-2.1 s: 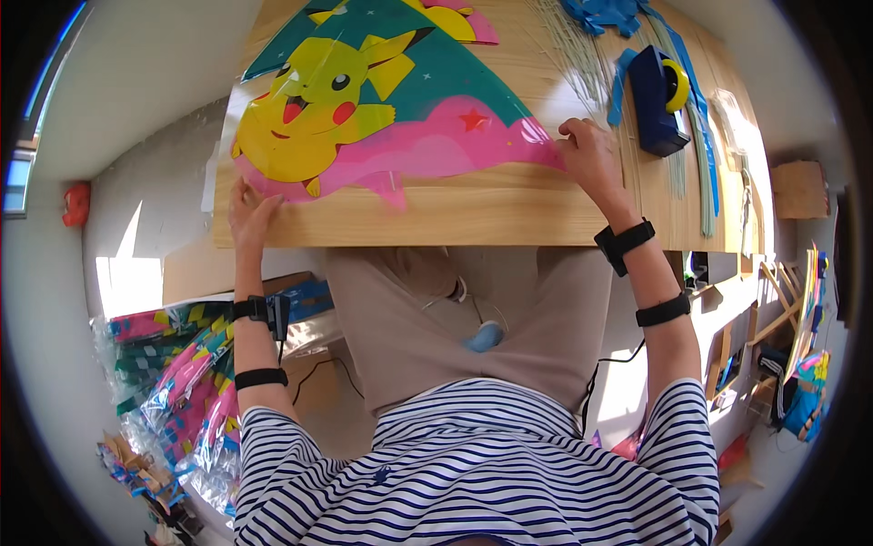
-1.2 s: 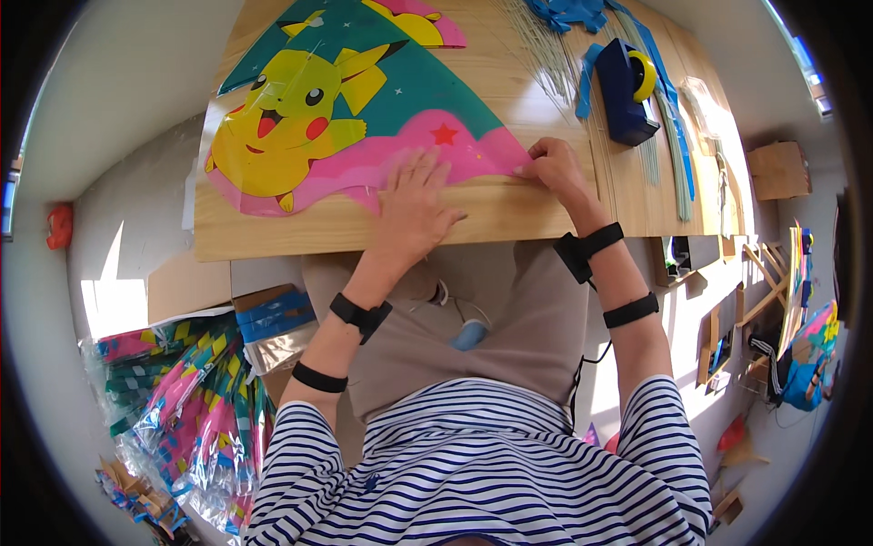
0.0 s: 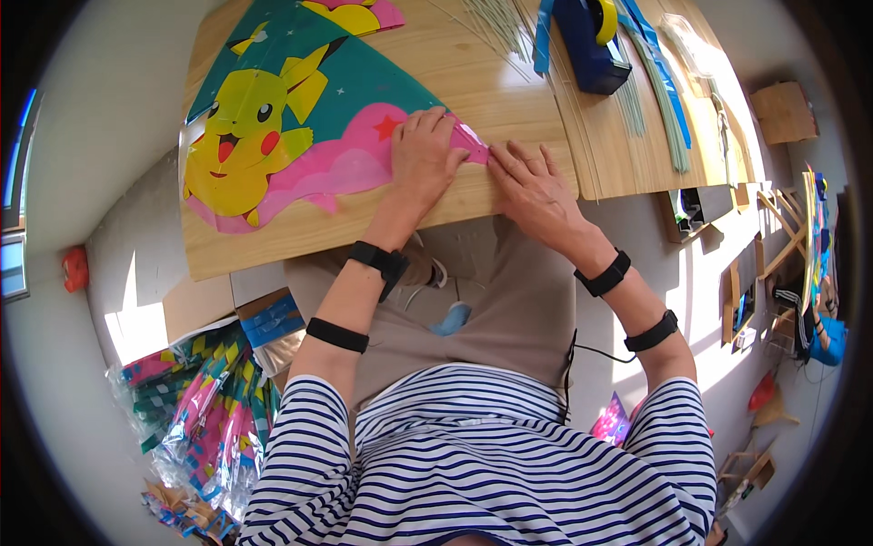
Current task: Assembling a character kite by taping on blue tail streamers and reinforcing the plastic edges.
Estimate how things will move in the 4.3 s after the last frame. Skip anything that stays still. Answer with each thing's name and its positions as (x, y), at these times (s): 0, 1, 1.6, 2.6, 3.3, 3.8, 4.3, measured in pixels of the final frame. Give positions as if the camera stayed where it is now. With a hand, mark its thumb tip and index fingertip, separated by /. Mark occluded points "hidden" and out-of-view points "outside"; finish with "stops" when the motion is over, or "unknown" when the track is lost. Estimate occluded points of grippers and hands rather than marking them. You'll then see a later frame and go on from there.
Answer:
Pikachu plastic kite: (314, 131) (307, 119) (307, 119) (307, 119) (308, 114) (300, 121) (300, 121)
blue tail streamer: (542, 38) (507, 87) (472, 282) (449, 303) (482, 230) (448, 239) (453, 246)
left hand: (464, 151)/(451, 119) (456, 192)/(459, 157) (431, 224)/(436, 219) (462, 213)/(454, 201) (304, 178)/(269, 160) (429, 246)/(437, 213) (438, 241)/(447, 207)
right hand: (505, 199)/(495, 161) (479, 161)/(487, 171) (458, 289)/(465, 288) (458, 273)/(451, 257) (477, 227)/(474, 240) (445, 226)/(444, 241) (448, 227)/(445, 234)

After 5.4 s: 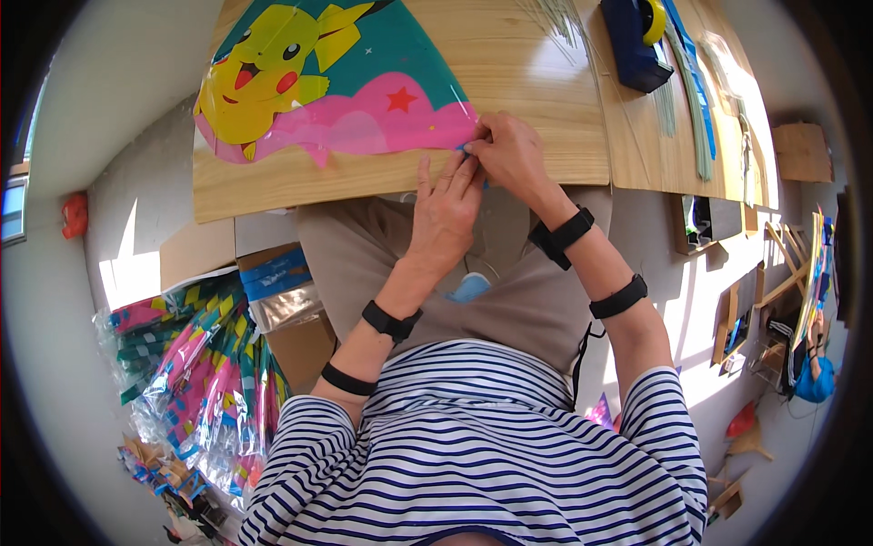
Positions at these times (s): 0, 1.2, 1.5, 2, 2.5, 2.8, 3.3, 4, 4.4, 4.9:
right hand: (472, 144)/(482, 139) (470, 142)/(482, 139) (468, 147)/(480, 142) (469, 144)/(481, 139) (630, 78)/(643, 80) (661, 53)/(663, 62) (664, 56)/(660, 59) (666, 86)/(657, 95) (652, 76)/(650, 73) (641, 75)/(644, 78)

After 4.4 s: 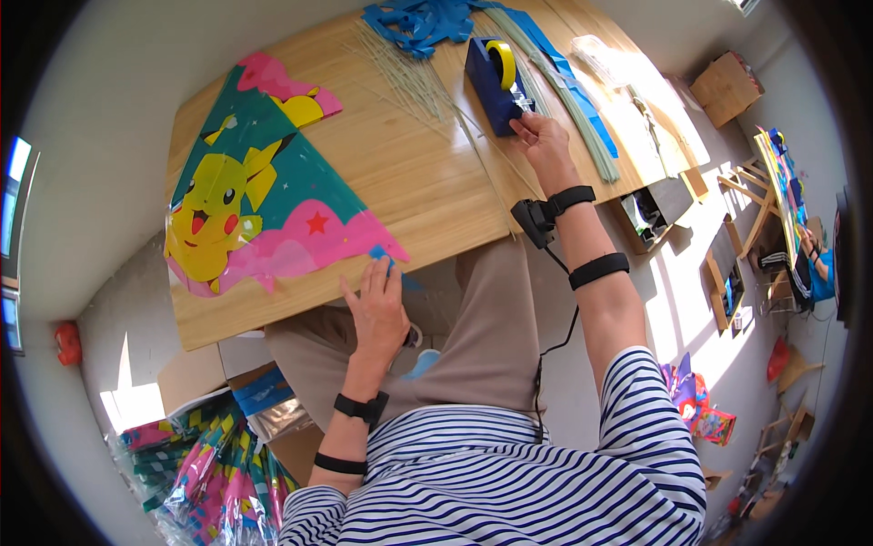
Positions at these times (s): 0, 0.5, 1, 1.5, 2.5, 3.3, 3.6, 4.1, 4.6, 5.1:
piece of clear tape: hidden (526, 117) (537, 133) (368, 220) (366, 241) (371, 243) (372, 241) (383, 238) (377, 232) hidden
left hand: (395, 299)/(395, 270) (395, 299)/(395, 271) (401, 294)/(400, 265) (404, 296)/(401, 267) (412, 291)/(405, 267) (410, 285)/(408, 267) (410, 286)/(408, 267) (408, 289)/(407, 270) stops
right hand: (526, 114)/(525, 111) (519, 117)/(523, 118) (537, 139)/(539, 145) (391, 222)/(390, 220) (379, 234)/(375, 234) (380, 231)/(376, 229) (377, 222)/(374, 218) (386, 236)/(397, 228) (378, 228)/(391, 222) (391, 225)/(397, 217)

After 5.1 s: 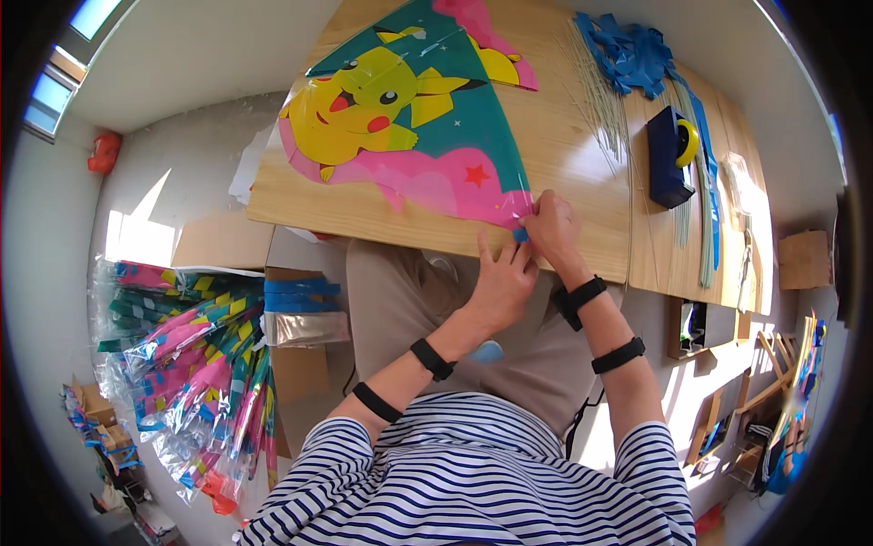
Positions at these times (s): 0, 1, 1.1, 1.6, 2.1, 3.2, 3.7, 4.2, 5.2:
Pikachu plastic kite: (413, 126) (514, 132) (513, 130) (508, 139) (564, 141) (510, 125) (493, 129) (483, 137) (524, 109)
blue tail streamer: (520, 235) (617, 244) (604, 249) (560, 262) (546, 259) (546, 256) (547, 240) (553, 268) (604, 224)
left hand: (518, 284)/(528, 259) (549, 249)/(548, 213) (522, 223)/(516, 188) (435, 161)/(426, 157) (499, 150)/(492, 139) (438, 128)/(435, 129) (373, 155)/(372, 149) (354, 169)/(349, 163) (418, 173)/(414, 170)
right hand: (530, 215)/(539, 211) (631, 93)/(634, 87) (588, 120)/(596, 116) (554, 191)/(571, 179) (547, 209)/(563, 188) (549, 206)/(566, 183) (572, 199)/(589, 180) (543, 207)/(559, 180) (649, 89)/(655, 84)

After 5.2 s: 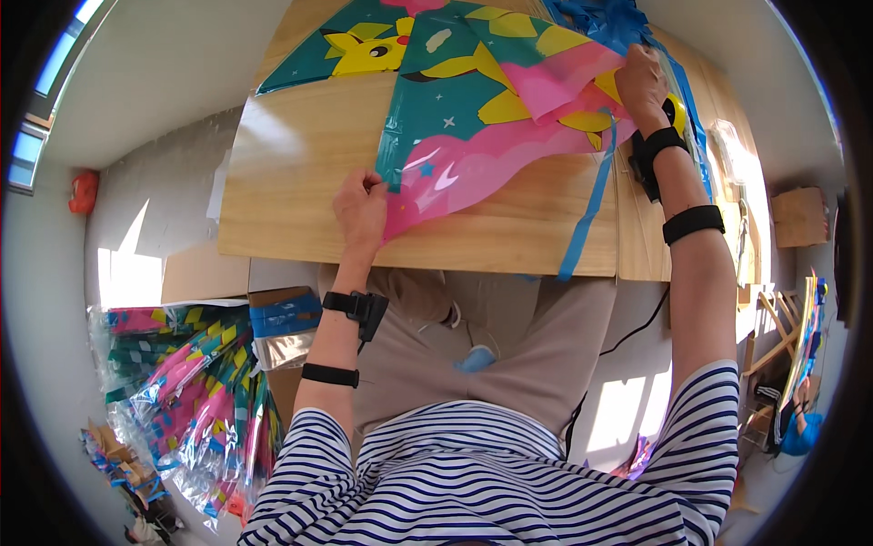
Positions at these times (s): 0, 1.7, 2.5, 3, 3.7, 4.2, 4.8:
blue tail streamer: (587, 218) (578, 258) stops
blue tail streamer: hidden hidden hidden hidden hidden (602, 50) (625, 21)
left hand: (381, 184)/(376, 182) (416, 275)/(413, 253) stops
right hand: (626, 62)/(631, 56) (594, 55)/(595, 58) (585, 52)/(601, 56) (592, 54)/(593, 54) (593, 52)/(610, 60) (594, 45)/(598, 45) (629, 9)/(632, 19)

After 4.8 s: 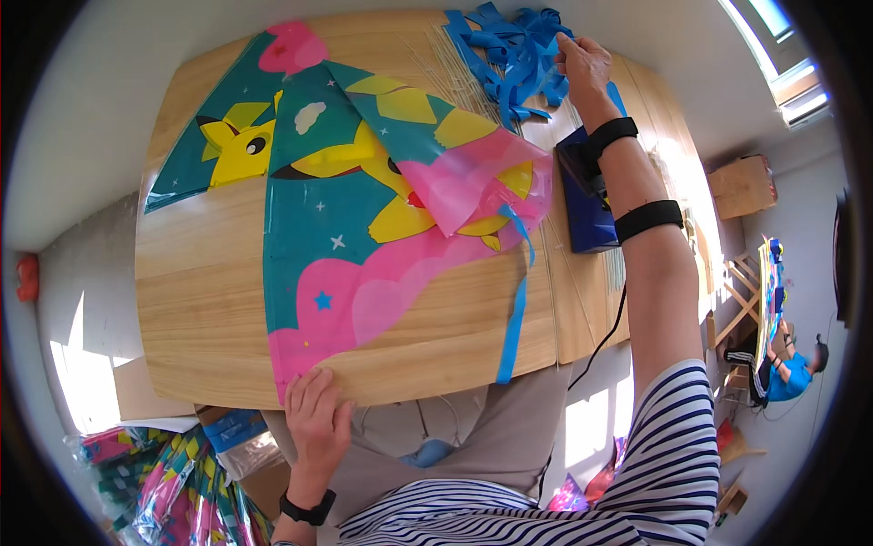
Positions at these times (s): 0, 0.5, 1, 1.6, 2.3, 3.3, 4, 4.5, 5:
blue tail streamer: (548, 48) (445, 248) (404, 427) (396, 458) (369, 434) (348, 466) (371, 511) (365, 500) (321, 416)
left hand: (347, 406)/(338, 392) (367, 413)/(345, 388) (399, 455)/(392, 432) (378, 472)/(366, 453) (336, 480)/(337, 478) (386, 485)/(391, 472) (349, 507)/(323, 482) (358, 516)/(338, 501) (299, 449)/(289, 431)
right hand: (555, 33)/(558, 44) (453, 305)/(436, 304) (401, 438)/(395, 437) (398, 470)/(389, 474) (416, 445)/(411, 447) (336, 508)/(328, 496) (381, 481)/(366, 498) (372, 473)/(362, 472) (319, 415)/(324, 420)

